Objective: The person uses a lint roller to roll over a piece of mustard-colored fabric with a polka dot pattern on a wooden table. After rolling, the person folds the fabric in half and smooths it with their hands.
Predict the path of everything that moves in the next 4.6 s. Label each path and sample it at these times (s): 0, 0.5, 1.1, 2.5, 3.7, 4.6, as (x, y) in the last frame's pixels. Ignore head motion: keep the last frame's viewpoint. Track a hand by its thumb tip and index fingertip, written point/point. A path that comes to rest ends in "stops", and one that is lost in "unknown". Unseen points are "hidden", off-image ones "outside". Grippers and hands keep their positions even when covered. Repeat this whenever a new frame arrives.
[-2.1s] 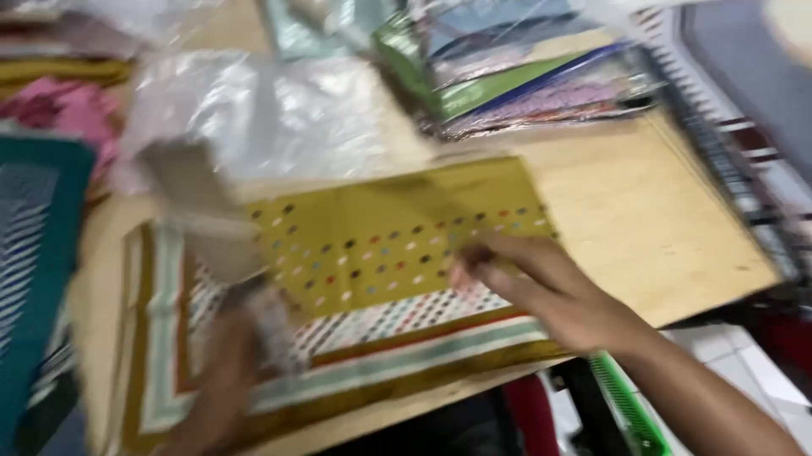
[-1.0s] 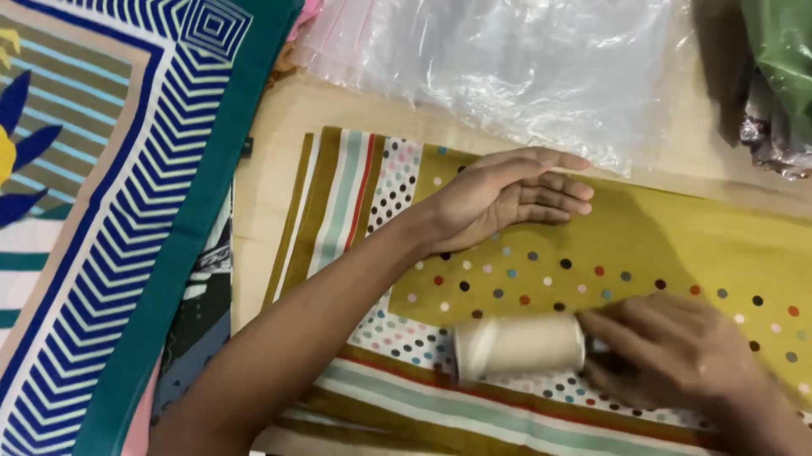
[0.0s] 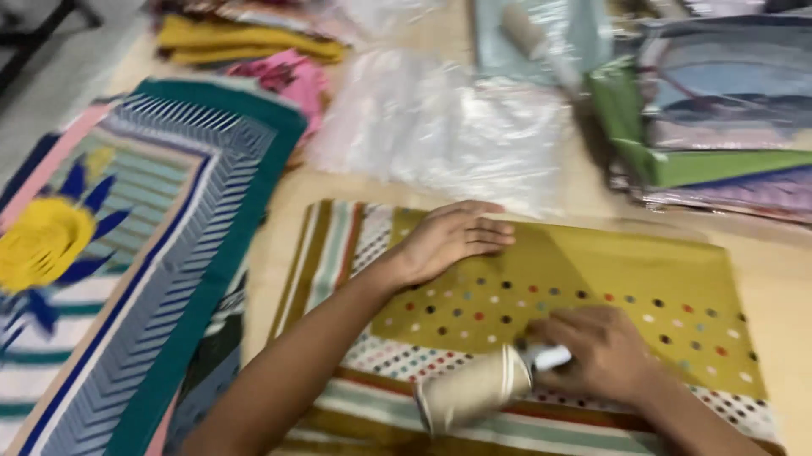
lint roller with beige roll and white handle: (488, 383) (485, 305) (499, 404) (485, 321) (506, 302) (501, 300)
right hand: (526, 361)/(530, 337) (535, 325)/(549, 309) (524, 339)/(532, 336) (533, 328)/(552, 306) (560, 314)/(569, 318) (552, 315)/(561, 308)

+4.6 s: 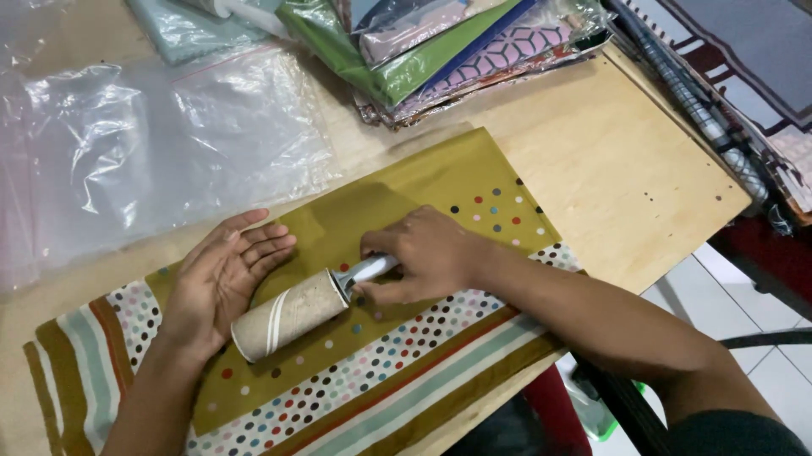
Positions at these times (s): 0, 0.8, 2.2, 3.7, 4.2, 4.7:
lint roller with beige roll and white handle: (310, 304) (306, 283) (302, 310) (311, 363) (304, 322) (314, 356)
right hand: (361, 289)/(376, 268) (359, 287)/(375, 259) (348, 299)/(373, 271) (351, 344)/(358, 303) (344, 304)/(359, 277) (347, 338)/(352, 301)

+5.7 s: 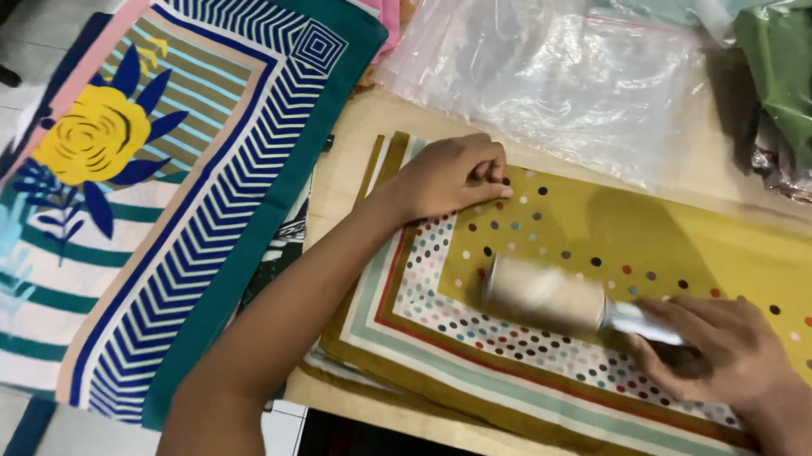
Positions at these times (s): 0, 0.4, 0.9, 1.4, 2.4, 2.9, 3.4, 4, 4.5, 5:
lint roller with beige roll and white handle: (566, 301) (609, 267) (618, 253) (587, 320) (457, 277) (486, 329) (517, 385) (444, 308) (489, 406) (427, 394)
left hand: (508, 194)/(489, 183) (505, 189)/(521, 176) (513, 197)/(523, 180) (499, 192)/(519, 164) (485, 146)/(501, 130) (477, 148)/(488, 138) (478, 149)/(487, 137) (486, 144)/(501, 136) stops
right hand: (639, 347)/(644, 311) (705, 269)/(680, 301) (716, 260)/(697, 301) (668, 300)/(673, 326) (511, 327)/(542, 325) (511, 373)/(504, 360) (519, 381)/(533, 374) (503, 349)/(541, 346) (499, 397)/(525, 395) (492, 406)/(515, 379)

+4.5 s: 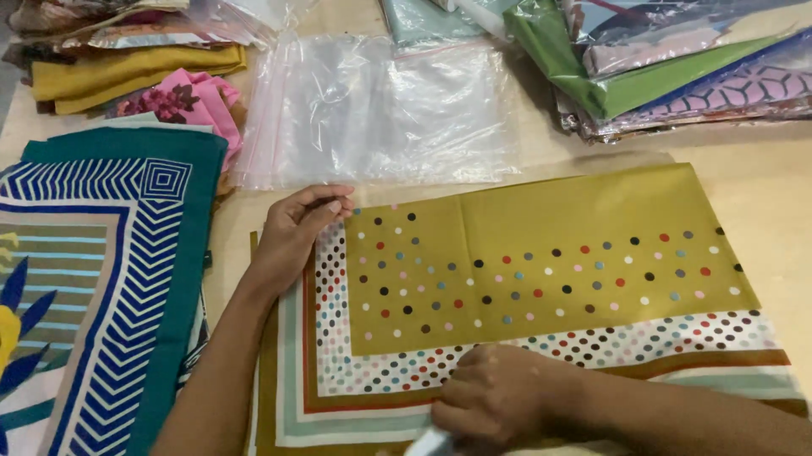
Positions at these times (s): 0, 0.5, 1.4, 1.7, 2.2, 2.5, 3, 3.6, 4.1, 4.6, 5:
lint roller with beige roll and white handle: (426, 445) outside (357, 443) outside (356, 441) (360, 385) (433, 404) (355, 385) (357, 379) (381, 434) (382, 431)
right hand: (431, 432)/(456, 417) (425, 445)/(442, 406) (424, 416)/(449, 385) outside/(439, 418) (420, 429)/(440, 389) (416, 386)/(453, 364) (437, 416)/(459, 382) (419, 390)/(456, 361) (418, 385)/(452, 359) (431, 430)/(443, 396) (423, 429)/(445, 397)

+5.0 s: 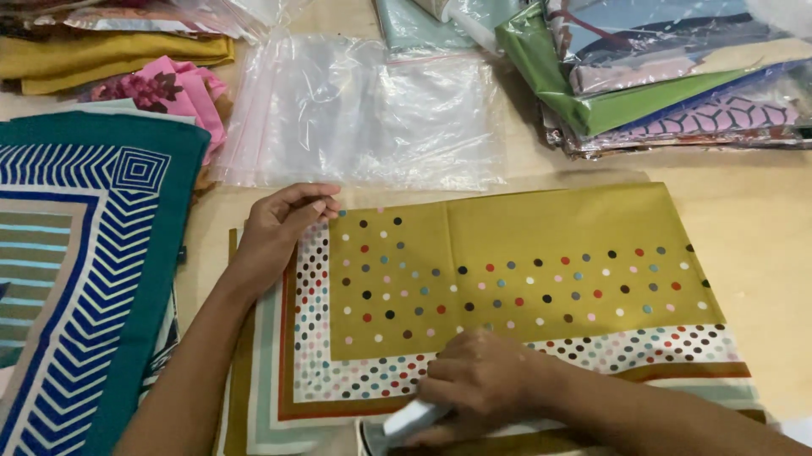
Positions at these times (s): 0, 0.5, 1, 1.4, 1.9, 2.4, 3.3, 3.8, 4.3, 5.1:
lint roller with beige roll and white handle: (362, 440) (416, 435) (394, 432) (395, 439) (357, 432) (342, 398) (339, 368) (339, 390) (405, 419) (341, 388)
right hand: (403, 438)/(427, 406) (422, 428)/(442, 407) (409, 434)/(433, 403) (406, 448)/(435, 408) (404, 435)/(442, 394) (398, 406)/(437, 372) (398, 382)/(438, 359) (399, 406)/(438, 372) (413, 419)/(437, 395) (403, 400)/(432, 369)

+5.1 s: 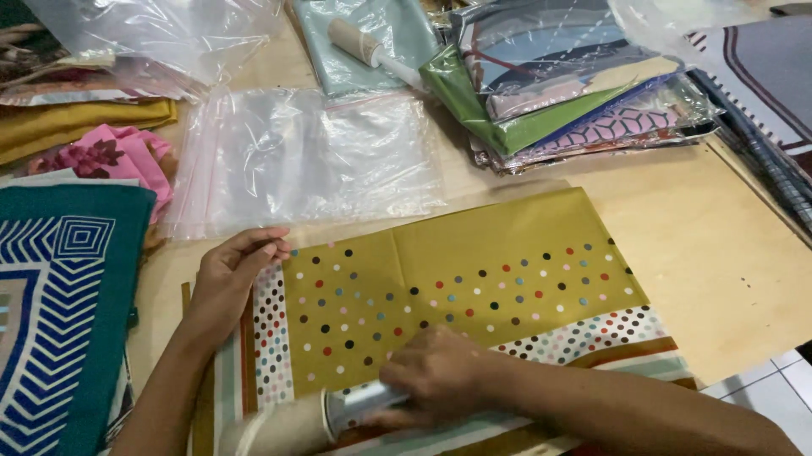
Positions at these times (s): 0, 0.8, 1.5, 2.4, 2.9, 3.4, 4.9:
lint roller with beige roll and white handle: (304, 424) (299, 403) (380, 446) (319, 433) (314, 435) (379, 443) (314, 426)
right hand: (366, 425)/(394, 390) (365, 407)/(401, 380) (383, 433)/(394, 427) (363, 436)/(394, 408) (366, 435)/(391, 405) (386, 449)/(396, 426) (368, 431)/(392, 402)

